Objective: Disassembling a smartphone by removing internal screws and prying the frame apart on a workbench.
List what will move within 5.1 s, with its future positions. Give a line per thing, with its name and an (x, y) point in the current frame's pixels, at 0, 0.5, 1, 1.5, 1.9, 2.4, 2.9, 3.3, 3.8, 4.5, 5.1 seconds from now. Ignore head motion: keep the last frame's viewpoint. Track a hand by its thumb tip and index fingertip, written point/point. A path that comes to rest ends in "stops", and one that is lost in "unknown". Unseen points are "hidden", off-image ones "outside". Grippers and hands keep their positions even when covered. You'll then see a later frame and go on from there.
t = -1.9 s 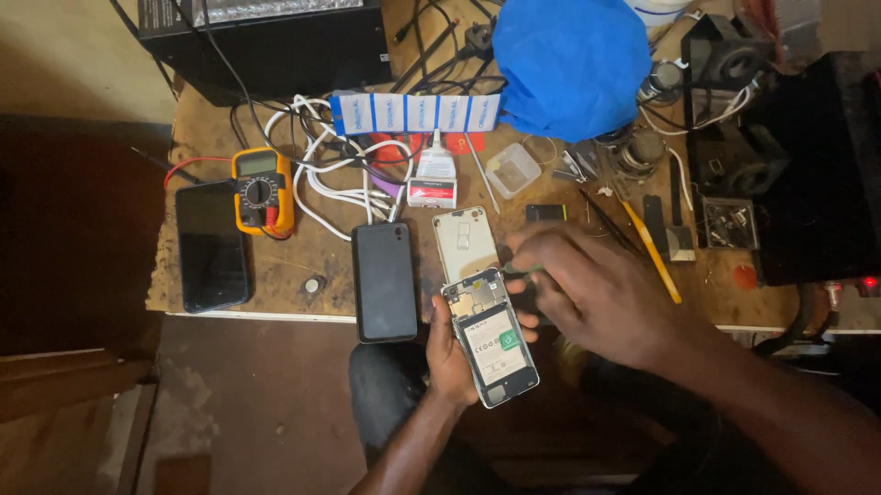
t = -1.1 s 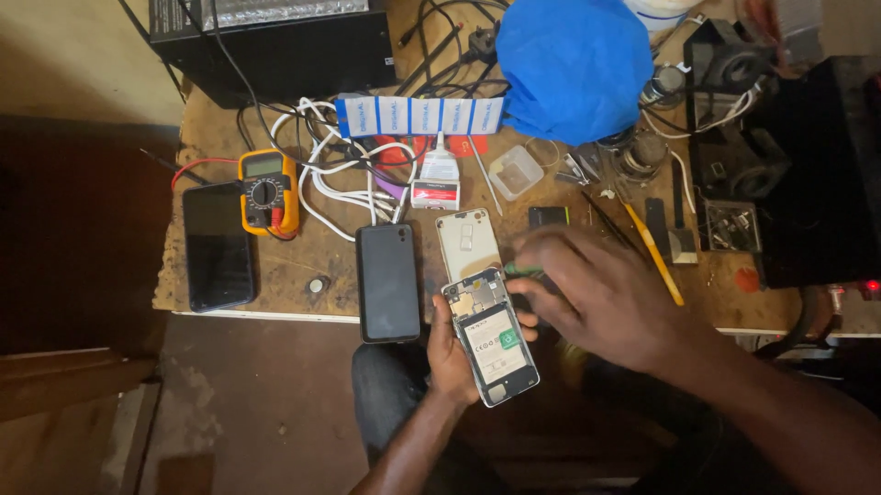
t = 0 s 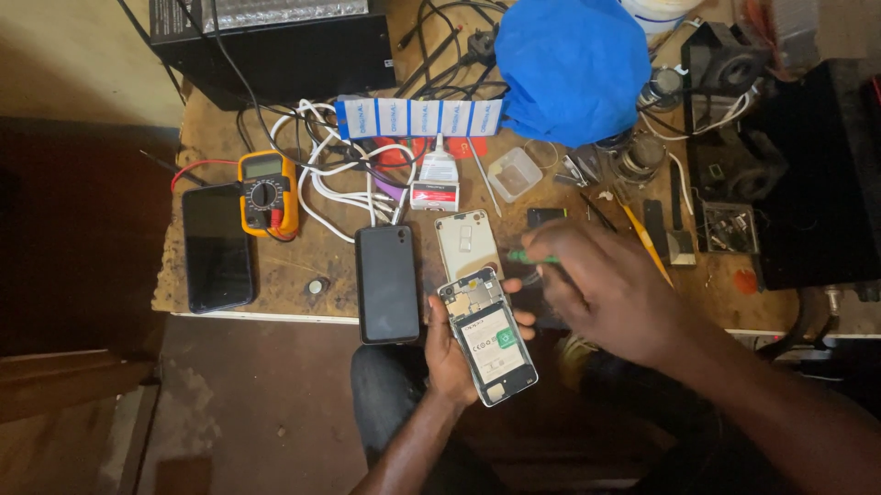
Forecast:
green-handled screwdriver: (527, 257) (503, 270) (522, 269) (522, 273) (521, 272) (511, 276) (511, 278) (521, 271) (518, 279) (507, 280) (503, 282)
left hand: (432, 298)/(500, 274) (419, 300)/(495, 290) (424, 295)/(506, 280) (431, 298)/(508, 283) (435, 298)/(504, 284) (437, 298)/(511, 293) stops
right hand: (549, 267)/(537, 255) (520, 277)/(507, 269) (539, 271)/(521, 262) (529, 275)/(517, 264) (529, 277)/(519, 265) (531, 280)/(512, 276) (518, 287)/(507, 277) (513, 282)/(520, 254) (510, 286)/(511, 273) (512, 289)/(509, 290) (516, 288)/(509, 290)

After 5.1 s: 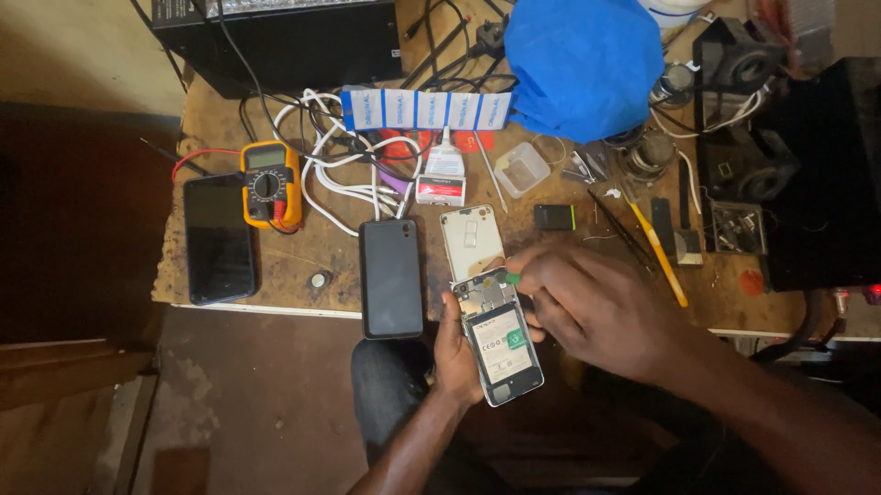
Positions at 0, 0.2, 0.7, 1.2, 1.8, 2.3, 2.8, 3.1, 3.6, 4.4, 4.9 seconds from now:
left hand: (443, 293)/(518, 284) (444, 293)/(519, 288) (453, 297)/(526, 297) (445, 292)/(525, 291) (455, 300)/(519, 299) (451, 293)/(517, 291) (451, 295)/(503, 285) (453, 297)/(499, 287) (452, 296)/(512, 289) (453, 295)/(502, 280) (452, 294)/(503, 281)
right hand: (527, 286)/(520, 288) (522, 288)/(516, 286) (515, 276)/(519, 263) (524, 289)/(513, 273) (532, 284)/(527, 278) (510, 290)/(516, 273) (521, 282)/(512, 276) (510, 293)/(516, 283) (544, 306)/(511, 288) (538, 311)/(516, 293) (535, 304)/(515, 293)

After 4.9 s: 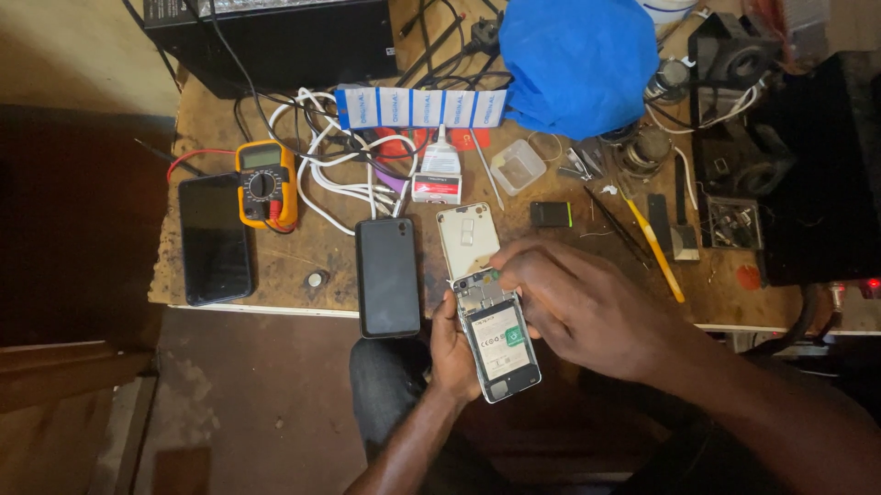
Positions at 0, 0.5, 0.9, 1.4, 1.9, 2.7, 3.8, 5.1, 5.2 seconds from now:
green-handled screwdriver: (494, 275) (505, 269) (501, 272) (506, 273) (502, 273) (511, 260) (517, 261) (482, 298) (482, 301)
left hand: (449, 292)/(500, 278) (448, 291)/(512, 282) (450, 292)/(506, 282) (449, 292)/(518, 289) (452, 293)/(502, 277) (445, 291)/(524, 282) (430, 293)/(492, 276) (446, 286)/(495, 258) (449, 295)/(493, 260)
right hand: (530, 301)/(511, 290) (501, 282)/(519, 264) (526, 282)/(520, 274) (507, 287)/(513, 268) (511, 287)/(518, 279) (534, 271)/(526, 264) (530, 266)/(515, 253) (498, 316)/(482, 307) (505, 327)/(489, 312)

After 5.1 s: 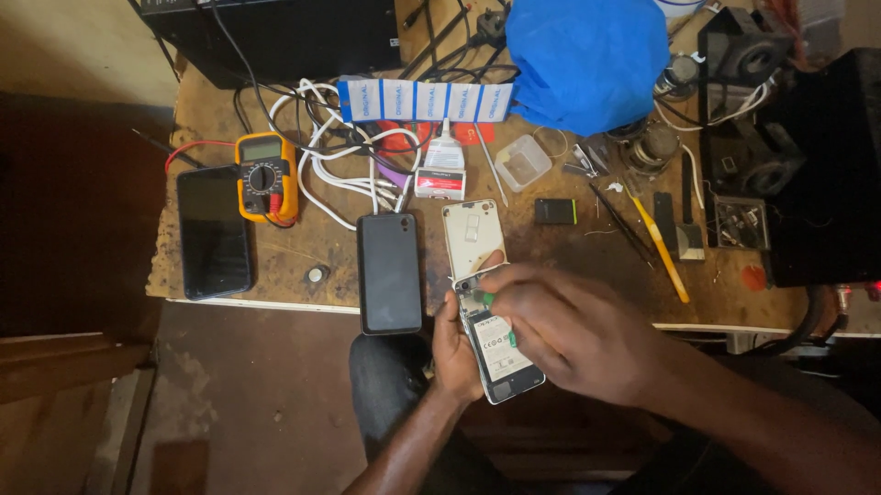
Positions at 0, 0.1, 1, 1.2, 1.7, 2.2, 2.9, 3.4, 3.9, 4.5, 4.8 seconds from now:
green-handled screwdriver: (490, 298) (489, 301) (492, 297) (503, 295) (495, 299) (494, 299) (492, 298) (493, 301) (515, 251) (519, 259) (528, 256)
left hand: (450, 284)/(500, 256) (454, 293)/(498, 258) (457, 294)/(501, 259) (457, 293)/(499, 260) (463, 294)/(503, 259) (464, 293)/(506, 262) (465, 292)/(507, 261) (465, 293)/(509, 262) (441, 289)/(485, 250) (432, 295)/(494, 270) (433, 290)/(501, 269)
right hand: (507, 317)/(490, 307) (513, 328)/(497, 312) (519, 305)/(509, 310) (488, 322)/(514, 290) (532, 316)/(505, 307) (519, 297)/(511, 302) (510, 318)/(512, 319) (531, 313)/(508, 316) (543, 267)/(536, 262) (524, 271)/(514, 264) (539, 264)/(527, 246)

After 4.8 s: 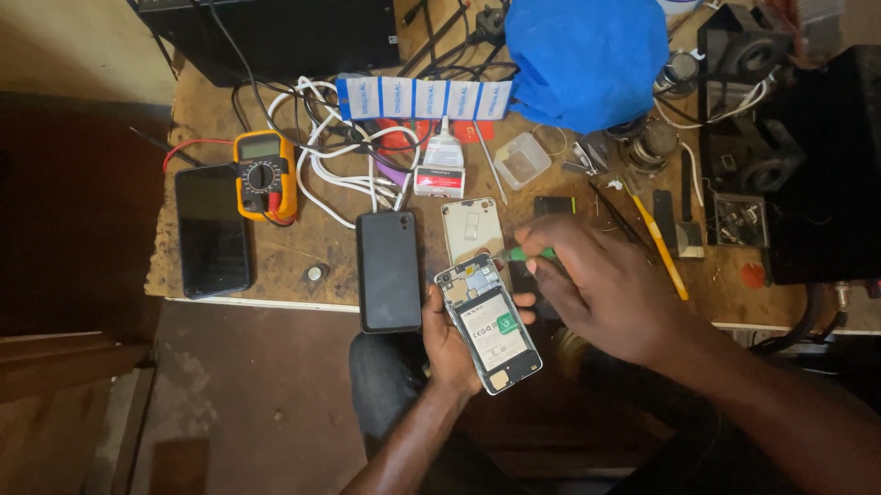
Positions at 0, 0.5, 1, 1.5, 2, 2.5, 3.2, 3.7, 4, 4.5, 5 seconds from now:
green-handled screwdriver: (527, 254) (524, 259) (509, 264) (507, 268) (507, 268) (504, 269) (508, 270) (510, 267) stops
left hand: (432, 289)/(500, 268) (438, 290)/(505, 272) (442, 289)/(503, 274) (445, 289)/(506, 280) (453, 289)/(507, 277) (451, 288)/(508, 276) (446, 289)/(515, 279) stops
right hand: (538, 262)/(526, 244) (532, 263)/(521, 246) (525, 271)/(508, 264) (513, 282)/(503, 268) (517, 274)/(517, 266) (522, 281)/(513, 276) (544, 281)/(525, 283) (539, 275)/(524, 278) (544, 279)/(525, 279) (538, 277)/(527, 280) (521, 275)/(525, 266)

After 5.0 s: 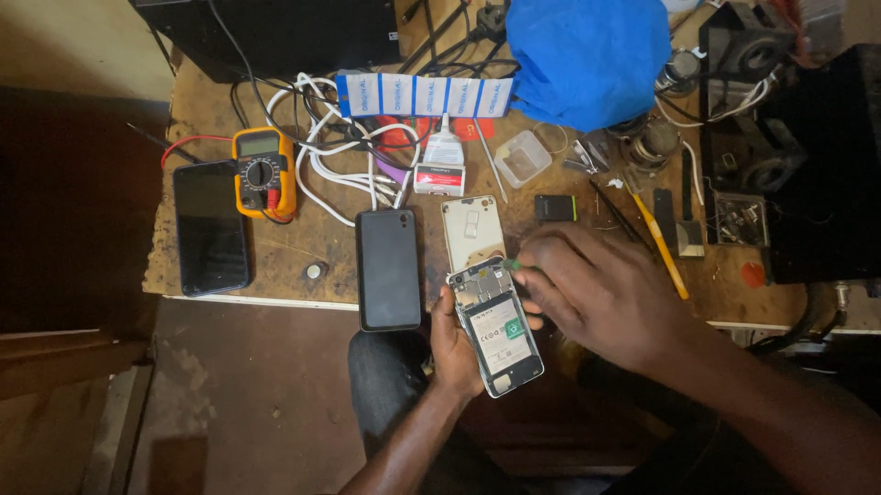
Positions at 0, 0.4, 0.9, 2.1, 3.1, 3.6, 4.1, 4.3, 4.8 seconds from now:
right hand: (522, 273)/(527, 264) (523, 281)/(521, 280) (535, 274)/(530, 274) (534, 277)/(528, 273) (548, 275)/(535, 278) (558, 277)/(544, 268) (556, 272)/(541, 265) stops

